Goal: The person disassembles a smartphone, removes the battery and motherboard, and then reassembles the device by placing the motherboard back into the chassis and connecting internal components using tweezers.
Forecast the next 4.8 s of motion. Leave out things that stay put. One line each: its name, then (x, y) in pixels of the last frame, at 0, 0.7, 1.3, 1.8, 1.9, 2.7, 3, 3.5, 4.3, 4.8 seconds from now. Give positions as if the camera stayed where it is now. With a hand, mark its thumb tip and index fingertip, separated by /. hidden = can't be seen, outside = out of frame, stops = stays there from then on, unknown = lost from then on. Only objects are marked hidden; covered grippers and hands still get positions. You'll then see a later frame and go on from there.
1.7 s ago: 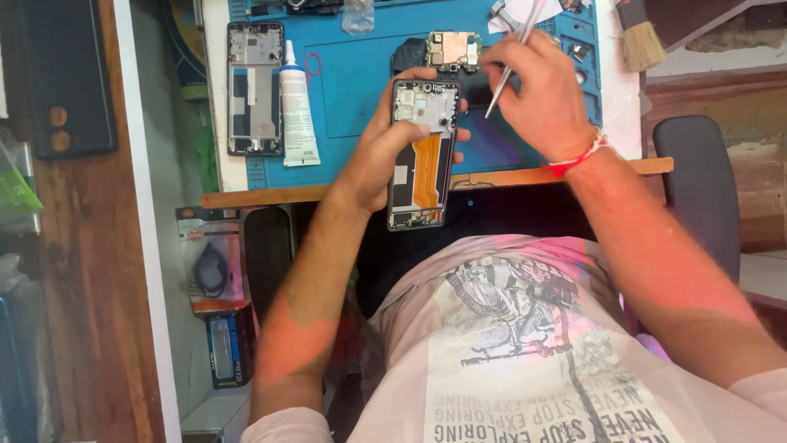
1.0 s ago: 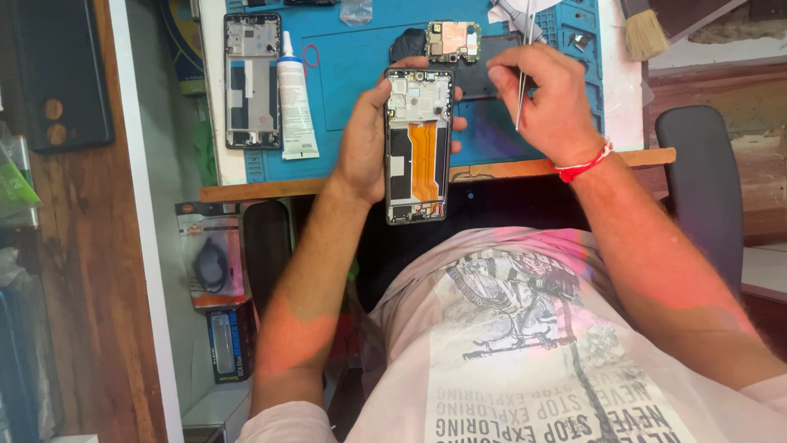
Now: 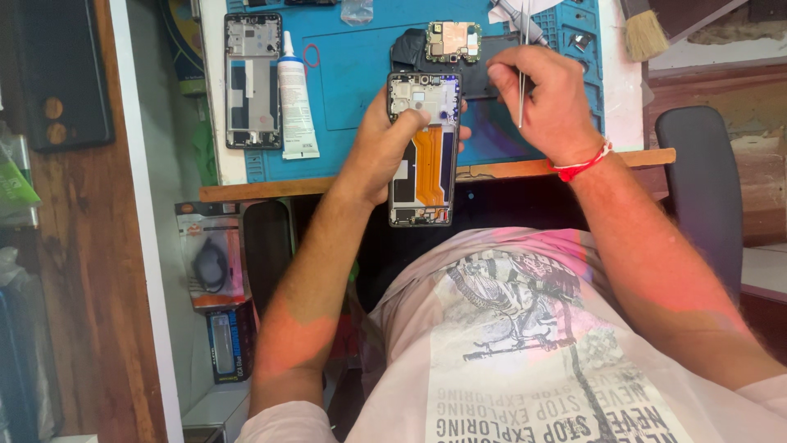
metal tweezers: (523, 71) (530, 64) (531, 57) (531, 56) (531, 56) (536, 59) (531, 65) (533, 74) (531, 71) (555, 94)
left hand: (424, 114)/(440, 82) (422, 117)/(438, 80) (420, 115)/(435, 78) (417, 116)/(432, 78) (403, 106)/(424, 74) (400, 104)/(421, 72) (400, 91)/(427, 73) (425, 96)/(439, 85) (441, 105)/(430, 74) (444, 114)/(424, 71)
right hand: (494, 66)/(496, 63) (520, 61)/(508, 21) (516, 50)/(511, 25) (514, 47)/(515, 25) (515, 47)/(515, 26) (523, 45)/(521, 19) (517, 54)/(517, 32) (509, 55)/(509, 45) (510, 54)/(510, 49) (517, 97)/(514, 81)

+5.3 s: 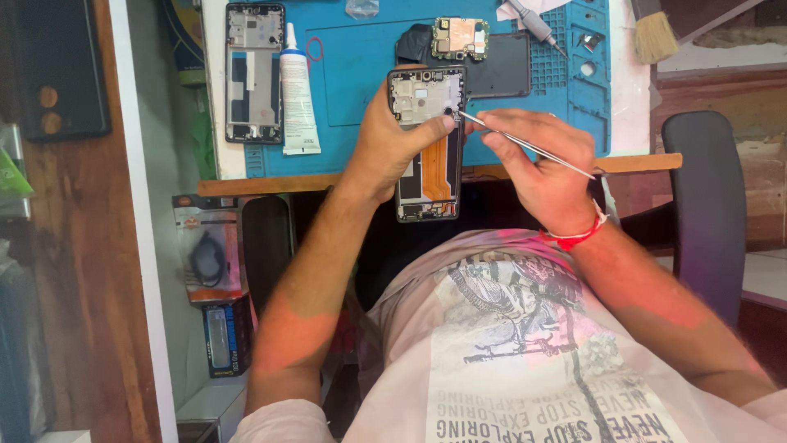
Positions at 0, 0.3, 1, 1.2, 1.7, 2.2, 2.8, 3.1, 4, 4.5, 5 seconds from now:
phone chassis with orange flex cable: (427, 145) (426, 145) (422, 146) (420, 147) (424, 149) (425, 149) (426, 149) (426, 148) (382, 123) (397, 131) (399, 135)
metal tweezers: (525, 145) (518, 145) (519, 133) (520, 131) (526, 120) (534, 109) (530, 121) (535, 107) (487, 58) (485, 60) (500, 58)
left hand: (452, 120)/(434, 77) (445, 116)/(435, 82) (439, 105)/(441, 88) (438, 106)/(442, 87) (438, 110)/(444, 88) (438, 110)/(443, 89) (442, 106)/(442, 89) (441, 105)/(446, 89) (353, 57)/(390, 65) (359, 53)/(421, 78) (362, 57)/(419, 87)
right hand: (487, 135)/(488, 117) (481, 135)/(482, 118) (477, 128)/(476, 114) (481, 127)/(477, 112) (490, 124)/(484, 111) (500, 110)/(491, 104) (488, 119)/(484, 109) (497, 105)/(493, 101) (452, 69)/(455, 68) (468, 50)/(457, 69) (506, 31)/(478, 58)

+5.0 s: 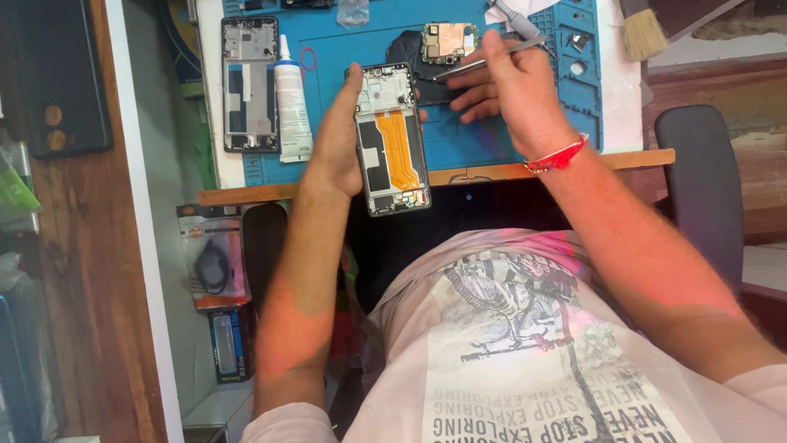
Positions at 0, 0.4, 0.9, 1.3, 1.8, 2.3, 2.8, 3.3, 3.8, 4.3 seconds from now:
phone chassis with orange flex cable: (391, 139) (385, 136) (417, 147) (421, 147) (422, 149) (422, 168) (419, 176) stops
metal tweezers: (488, 60) (521, 60) (511, 117) (521, 113) (524, 113) (518, 131) (523, 122) (517, 116) (519, 99) (527, 100)
left hand: (352, 64)/(410, 91) (327, 59)/(401, 73) (364, 67)/(431, 62) (369, 71)/(435, 64) (374, 70)/(438, 60) (424, 96)/(442, 95) (427, 100)/(438, 94) (432, 105)/(439, 97) stops
right hand: (493, 34)/(468, 60) (521, 49)/(495, 48) (491, 115)/(485, 102) (503, 114)/(501, 95) (507, 109)/(505, 93) (483, 120)/(485, 103) (482, 114)/(477, 101) (482, 114)/(475, 105) (482, 111)/(468, 98) (483, 110)/(478, 102)

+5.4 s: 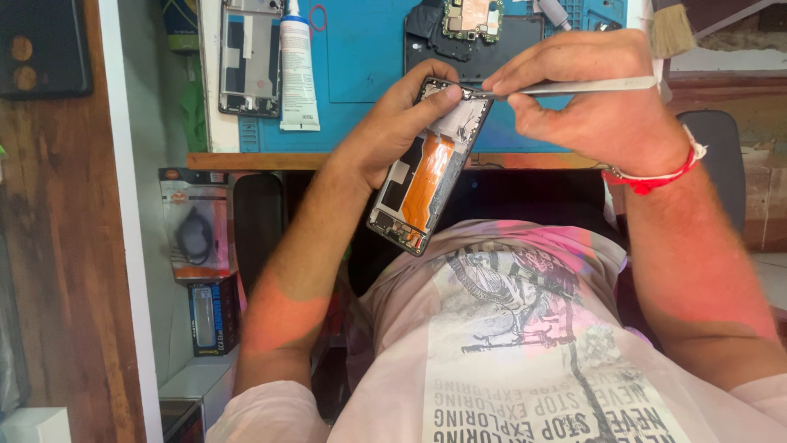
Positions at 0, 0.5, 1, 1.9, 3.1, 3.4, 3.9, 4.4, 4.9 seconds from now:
metal tweezers: (563, 87) (562, 98) (561, 103) (560, 91) (559, 106) (558, 105) (557, 108) (559, 107) (553, 121)
right hand: (514, 96)/(509, 86) (512, 101)/(506, 90) (509, 100)/(505, 91) (514, 100)/(506, 87) (510, 98)/(504, 92) (509, 97)/(505, 91) (506, 98)/(506, 91) (510, 96)/(506, 86) (520, 91)/(515, 67)

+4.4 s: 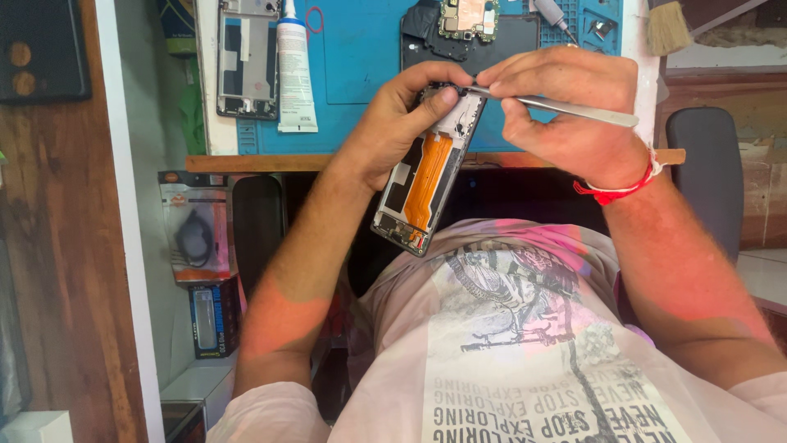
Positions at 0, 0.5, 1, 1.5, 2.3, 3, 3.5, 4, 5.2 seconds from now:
phone chassis with orange flex cable: (429, 169) (429, 168) (437, 162) (446, 155) (448, 155) (449, 158) (454, 155) (461, 161) (507, 193)
metal tweezers: (553, 106) (549, 120) (536, 130) (535, 128) (537, 124) (535, 126) (543, 123) (557, 123) (604, 127)
tiny phone component: hidden hidden hidden hidden hidden hidden hidden (434, 67) (415, 46)
left hand: (455, 95)/(468, 85) (454, 94)/(462, 85) (459, 93)/(461, 82) (467, 98)/(462, 82) (460, 101)/(467, 71) (464, 94)/(458, 75) (454, 84)/(451, 74) (416, 70)/(424, 75) (415, 76)/(413, 66)
right hand: (505, 95)/(500, 85) (515, 89)/(510, 66) (479, 124)/(496, 82) (480, 122)/(490, 88) (485, 122)/(494, 88) (483, 123)/(495, 89) (488, 122)/(498, 88) (505, 128)/(515, 94) (562, 149)/(570, 113)

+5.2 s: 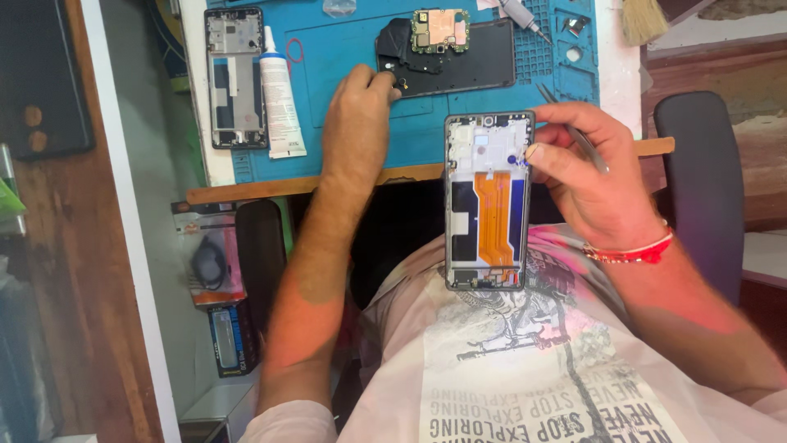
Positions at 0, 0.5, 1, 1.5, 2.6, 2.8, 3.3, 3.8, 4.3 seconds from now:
phone chassis with orange flex cable: (488, 201) (489, 206) (484, 190) (478, 171) (473, 160) (472, 161) (452, 136) (339, 69) (320, 97)
metal tweezers: (575, 130) (575, 135) (570, 127) (566, 131) (548, 115) (548, 116) (527, 134) (389, 80) (368, 125)
bare phone frame: (236, 79) (236, 79) (236, 79) (236, 79) (236, 79) (236, 79) (236, 79) (237, 80) (204, 72)
left hand: (393, 94)/(391, 85) (388, 91)/(388, 77) (392, 90)/(403, 84) (448, 129)/(462, 136) (431, 116)/(449, 132) (432, 115)/(450, 129) (403, 90)/(428, 94) (221, 87)/(205, 90) (175, 77)/(167, 80)
right hand: (537, 155)/(542, 119) (536, 161)/(541, 125) (533, 146)/(536, 113) (523, 132)/(525, 106) (515, 124)/(513, 107) (513, 124)/(512, 107) (490, 151)/(486, 117) (362, 83)/(362, 44) (347, 111)/(349, 67)

